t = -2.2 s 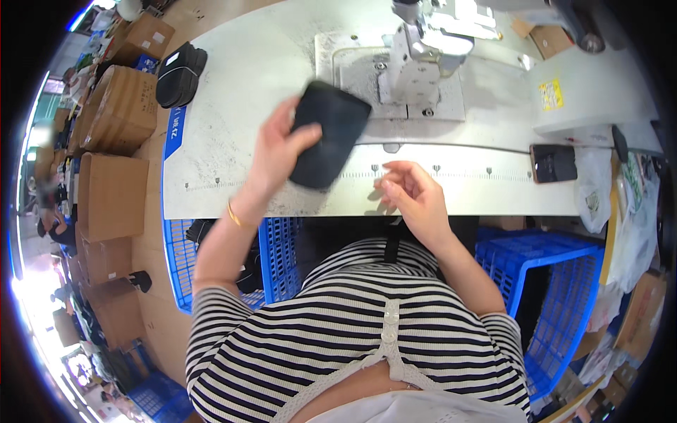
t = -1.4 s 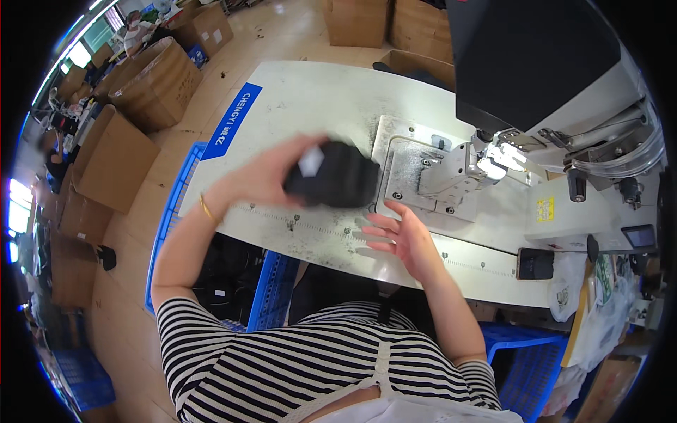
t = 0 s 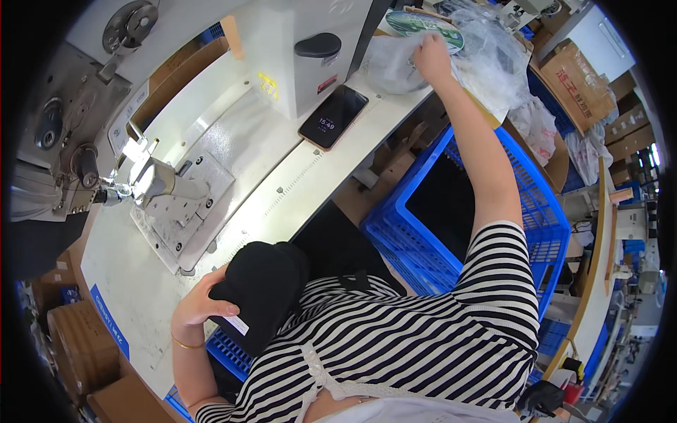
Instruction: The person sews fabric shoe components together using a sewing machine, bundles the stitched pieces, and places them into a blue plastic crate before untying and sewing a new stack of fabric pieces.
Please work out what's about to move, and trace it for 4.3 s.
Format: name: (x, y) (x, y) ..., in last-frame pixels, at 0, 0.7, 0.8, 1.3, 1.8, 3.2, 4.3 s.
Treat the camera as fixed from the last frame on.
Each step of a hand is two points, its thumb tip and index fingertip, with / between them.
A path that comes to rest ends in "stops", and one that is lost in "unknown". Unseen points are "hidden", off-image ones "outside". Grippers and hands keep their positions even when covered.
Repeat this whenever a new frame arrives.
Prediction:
stack of black notched fabric pieces: (259, 294) (230, 266) (206, 259) (190, 259) (168, 290) (190, 288) (205, 286)
stack of black mesh fabric pieces: hidden hidden hidden hidden hidden (442, 158) (228, 231)
left hand: (238, 315)/(248, 271) (205, 282)/(229, 261) (152, 298)/(166, 257) (217, 289)/(203, 274) (150, 262)/(157, 259) (145, 294)/(147, 282) (201, 239)/(164, 234)
right hand: (415, 48)/(418, 47) (242, 249)/(211, 246) (221, 284)/(194, 201) (223, 292)/(190, 220) (478, 204)/(489, 216) (446, 179)/(440, 147) (243, 206)/(230, 170)

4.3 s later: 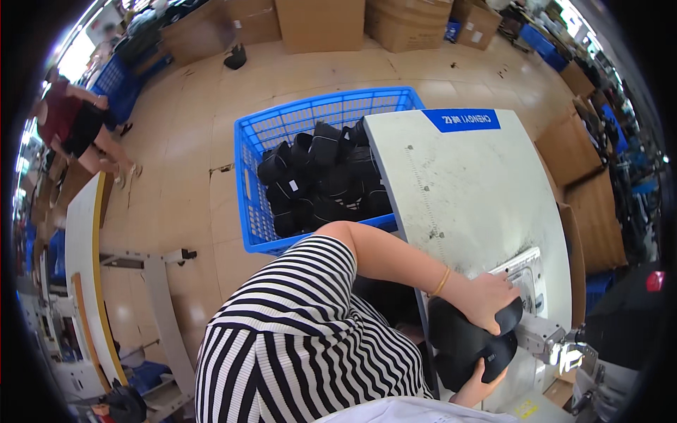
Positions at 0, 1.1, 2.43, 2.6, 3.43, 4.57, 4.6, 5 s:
stack of black mesh fabric pieces: (476, 349) (504, 387) stops
black notched fabric piece: hidden (520, 321) (555, 304) (554, 307) (552, 328) (564, 315) stops
black mesh fabric piece: hidden (524, 384) (534, 324) (537, 321) (545, 339) (544, 329) stops
left hand: (490, 331)/(513, 293) (539, 314)/(543, 308) (564, 306)/(568, 297) (567, 303)/(573, 297) (532, 333)/(547, 337) (540, 324)/(555, 332) stops
right hand: (480, 361)/(505, 359) (509, 404)/(525, 409) (529, 353)/(525, 345) (535, 350)/(529, 344) (531, 352)/(539, 337) (531, 340)/(551, 325) stops

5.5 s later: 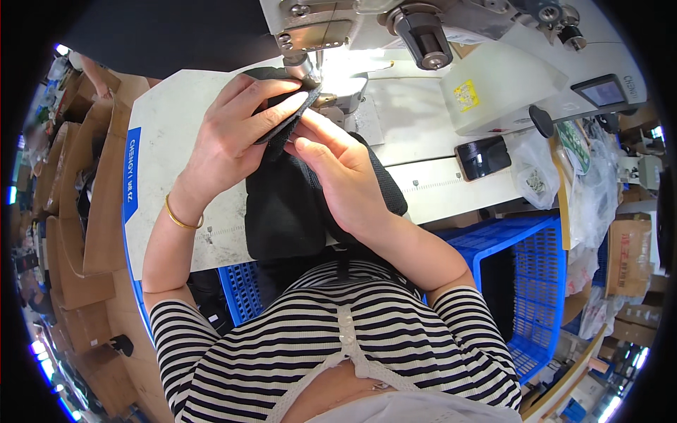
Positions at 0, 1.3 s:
black notched fabric piece: (272, 95) (264, 128)
black mesh fabric piece: (290, 114) (308, 124)
left hand: (270, 125)/(299, 99) (306, 176)/(320, 150)
right hand: (300, 142)/(288, 106) (334, 157)/(322, 165)

